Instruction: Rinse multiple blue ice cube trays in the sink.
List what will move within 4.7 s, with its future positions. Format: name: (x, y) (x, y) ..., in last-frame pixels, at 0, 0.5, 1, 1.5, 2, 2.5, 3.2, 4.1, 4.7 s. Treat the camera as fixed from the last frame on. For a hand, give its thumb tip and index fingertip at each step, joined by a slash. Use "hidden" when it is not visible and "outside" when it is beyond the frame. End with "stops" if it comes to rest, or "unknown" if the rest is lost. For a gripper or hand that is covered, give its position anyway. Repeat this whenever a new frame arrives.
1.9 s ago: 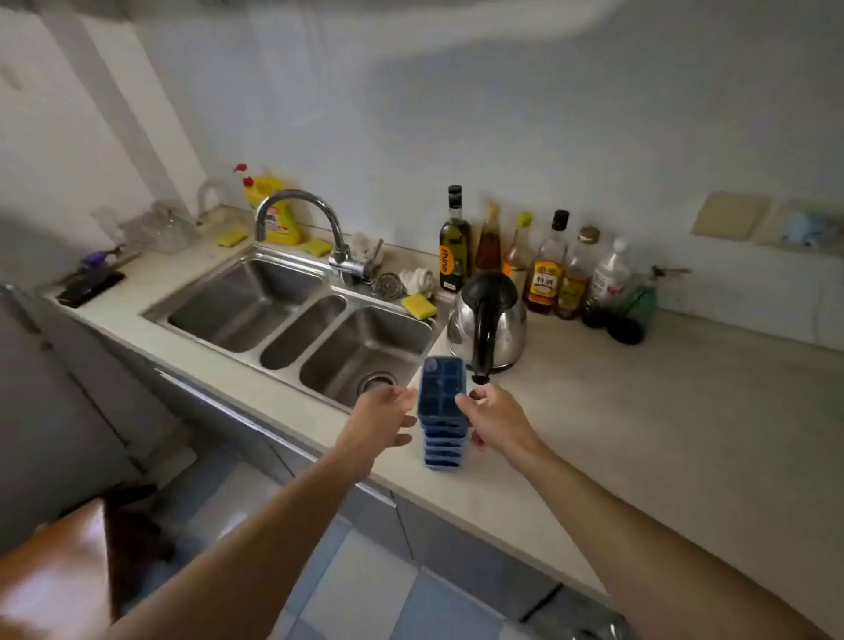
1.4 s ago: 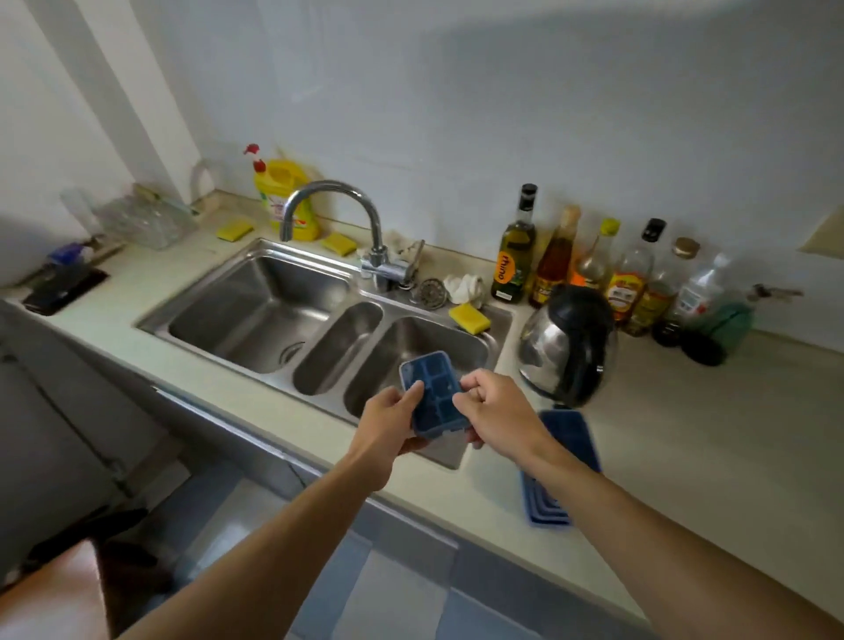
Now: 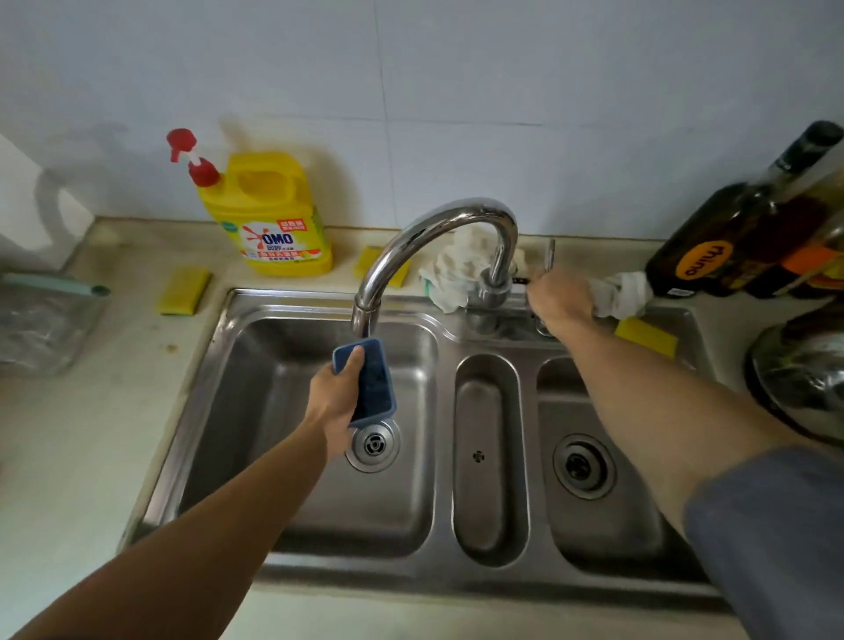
blue ice cube tray: (367, 383) (373, 373) (366, 370) (389, 373) (351, 356) (369, 370) (369, 377) (368, 362) (367, 351)
clear plastic tray lid: (367, 380) (373, 370) (372, 368) (397, 373) (383, 367) (485, 420) (522, 548) hidden hidden
left hand: (359, 352)/(362, 362) (364, 338)/(366, 351) (346, 343)/(371, 359) (381, 347)/(399, 367) (342, 321)/(358, 355) (368, 326)/(384, 352) (375, 349)/(372, 351) (349, 366)/(366, 362) (340, 352)/(354, 341)
right hand: (545, 284)/(545, 301) (483, 307)/(506, 315) (344, 385)/(356, 355) (377, 363)/(390, 364) (381, 352)/(391, 353) (463, 455)/(501, 424) (559, 567)/(541, 510) (388, 379)/(377, 359) (381, 364)/(380, 343)

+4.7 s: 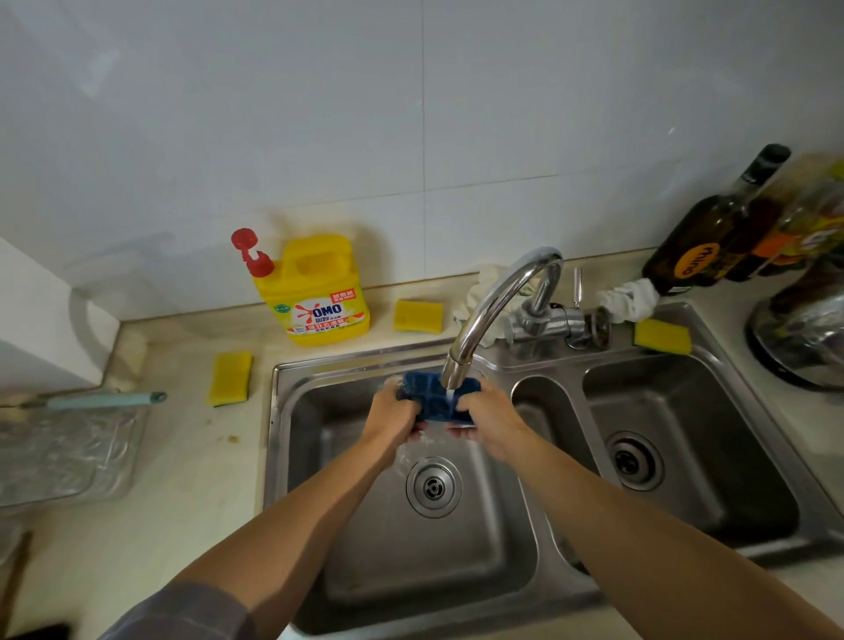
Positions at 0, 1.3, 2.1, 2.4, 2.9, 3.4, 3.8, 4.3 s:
blue ice cube tray: (439, 399) (431, 395) (428, 401) (442, 418) (434, 409) (437, 411) (446, 406) (436, 404)
left hand: (412, 404)/(422, 391) (420, 392)/(428, 391) (418, 405)/(425, 400) (436, 407)/(444, 411) (409, 411)/(422, 391) (404, 400)/(417, 394) (427, 420)/(438, 395) (415, 412)/(426, 393)
right hand: (459, 408)/(450, 388) (446, 415)/(437, 414) (428, 402)/(429, 392) (445, 396)/(441, 384) (455, 412)/(445, 401) (450, 406)/(441, 392) (464, 394)/(461, 391) (455, 403)/(451, 402)

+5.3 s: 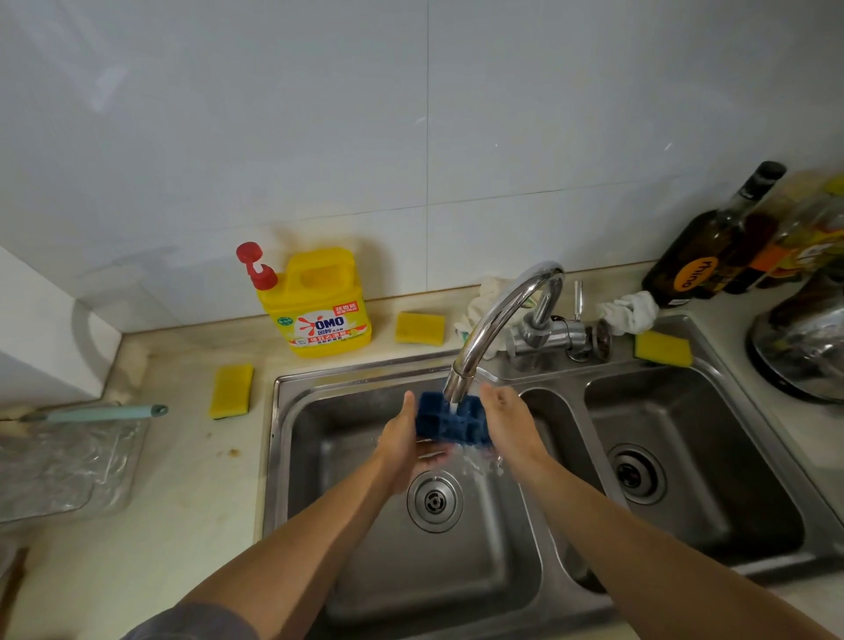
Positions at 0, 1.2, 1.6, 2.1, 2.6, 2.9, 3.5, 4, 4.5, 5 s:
blue ice cube tray: (452, 420) (458, 421) (459, 427) (488, 453) (605, 395) (699, 451) (809, 514) (843, 494) outside outside
left hand: (413, 392)/(440, 412) (421, 407)/(436, 415) (420, 404)/(441, 414) (426, 458)/(432, 471) (481, 467)/(481, 486) (531, 467)/(527, 478) (655, 487)/(658, 496) (728, 474)/(725, 482) (810, 455)/(802, 439) (826, 487)/(840, 484)
right hand: (484, 386)/(477, 411) (491, 394)/(474, 406) (495, 404)/(473, 429) (495, 469)/(501, 459) (608, 434)/(626, 401) (703, 483)/(718, 454) (818, 538)/(822, 512) outside outside outside

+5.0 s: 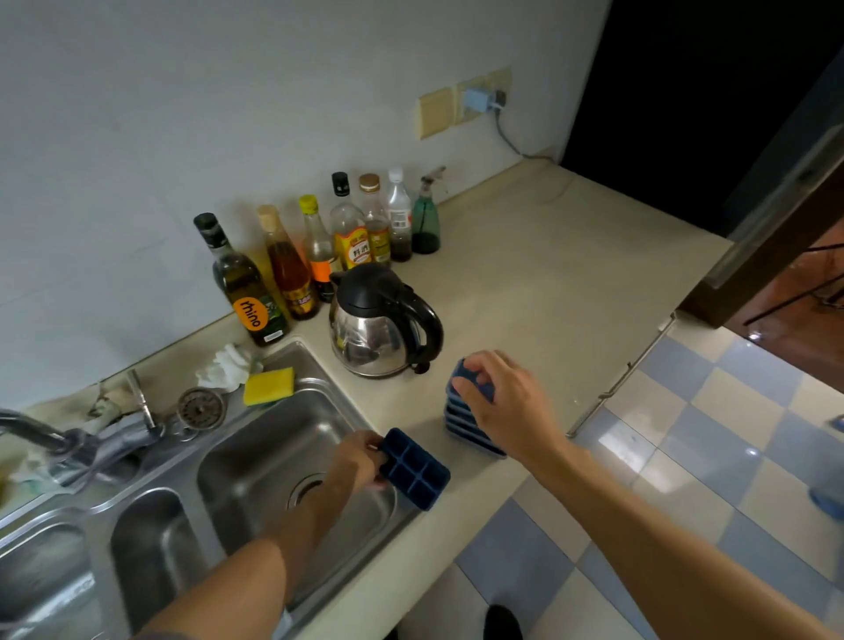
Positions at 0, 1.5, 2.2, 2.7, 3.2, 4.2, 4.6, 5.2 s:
blue ice cube tray: (413, 468) (431, 461) (431, 461) (431, 461) (431, 461) (431, 461) (431, 461) hidden
blue ice cube tray: (472, 384) (67, 597) outside outside (10, 609) (7, 631) (11, 613) outside
clear plastic tray lid: (475, 376) (60, 589) outside (59, 574) (208, 587) (260, 599) stops
left hand: (381, 459)/(387, 452) outside/(59, 572) outside outside outside outside outside outside
right hand: (455, 378)/(460, 371) outside/(29, 590) outside outside/(52, 570) (202, 631)/(210, 566) outside/(61, 591) outside outside

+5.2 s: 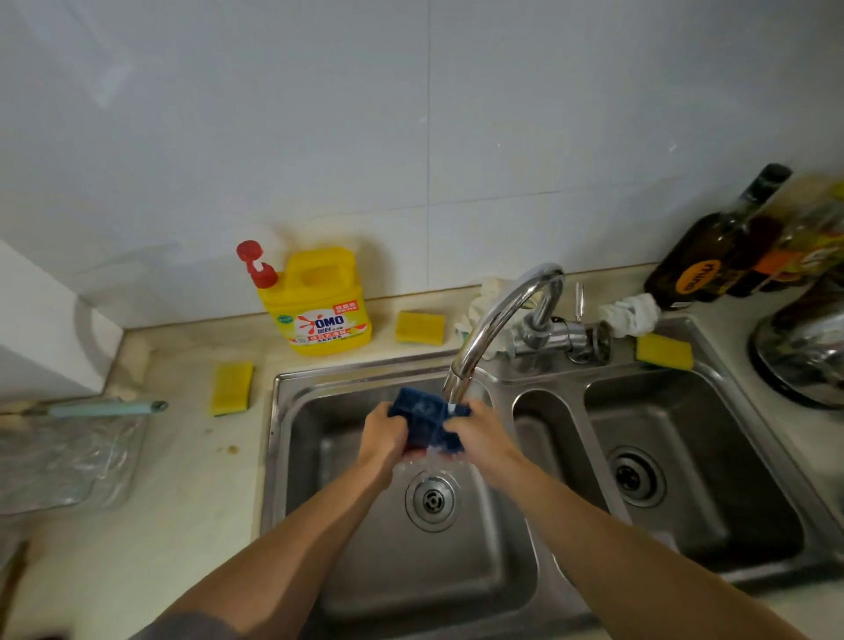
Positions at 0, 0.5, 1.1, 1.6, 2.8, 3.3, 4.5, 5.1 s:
blue ice cube tray: (429, 421) (429, 412) (436, 411) (442, 421) (435, 413) (438, 416) (441, 435) (431, 423)
left hand: (404, 419)/(410, 412) (423, 423)/(407, 407) (435, 422)/(432, 401) (428, 421)/(433, 405) (412, 409)/(415, 388) (415, 416)/(427, 404) (434, 416)/(434, 414) (413, 425)/(422, 412)
right hand: (445, 427)/(443, 415) (438, 430)/(447, 414) (457, 427)/(451, 418) (448, 430)/(444, 413) (459, 425)/(451, 414) (453, 407)/(455, 406) (447, 437)/(452, 427) (459, 423)/(452, 414)

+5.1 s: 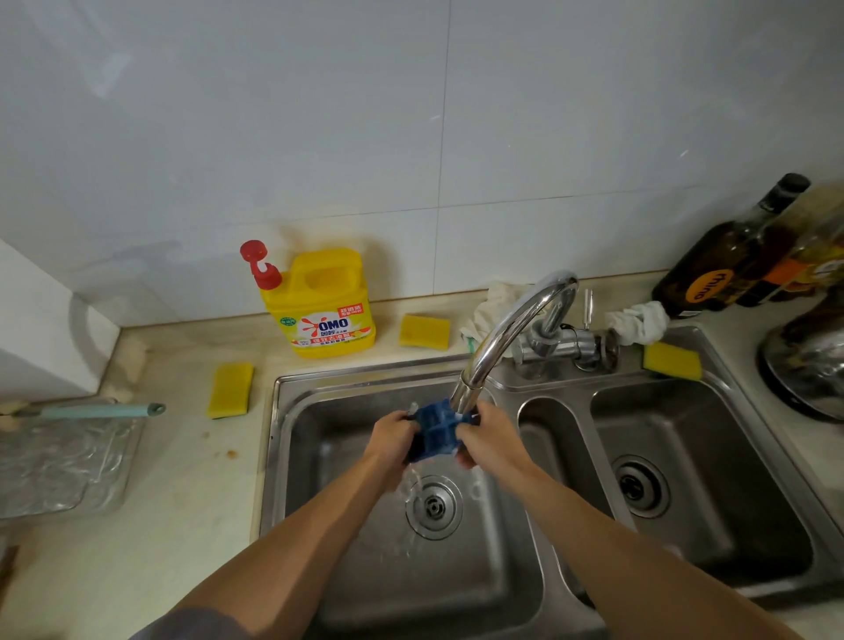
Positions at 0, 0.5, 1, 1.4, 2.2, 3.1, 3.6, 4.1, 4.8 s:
blue ice cube tray: (437, 430) (460, 436) (458, 430) (461, 429) (476, 437) (452, 431) (457, 439) (471, 436) (448, 427)
left hand: (418, 432)/(427, 419) (441, 421)/(448, 416) (433, 431)/(443, 418) (408, 394)/(436, 407) (419, 395)/(450, 421) (405, 400)/(432, 417) (417, 419)/(434, 425) (431, 414)/(451, 421) (403, 404)/(427, 408)
right hand: (466, 431)/(459, 423) (484, 431)/(475, 429) (476, 416)/(477, 414) (487, 408)/(476, 417) (503, 413)/(489, 427) (490, 407)/(475, 419) (484, 417)/(472, 430) (498, 408)/(479, 434) (480, 398)/(462, 420)

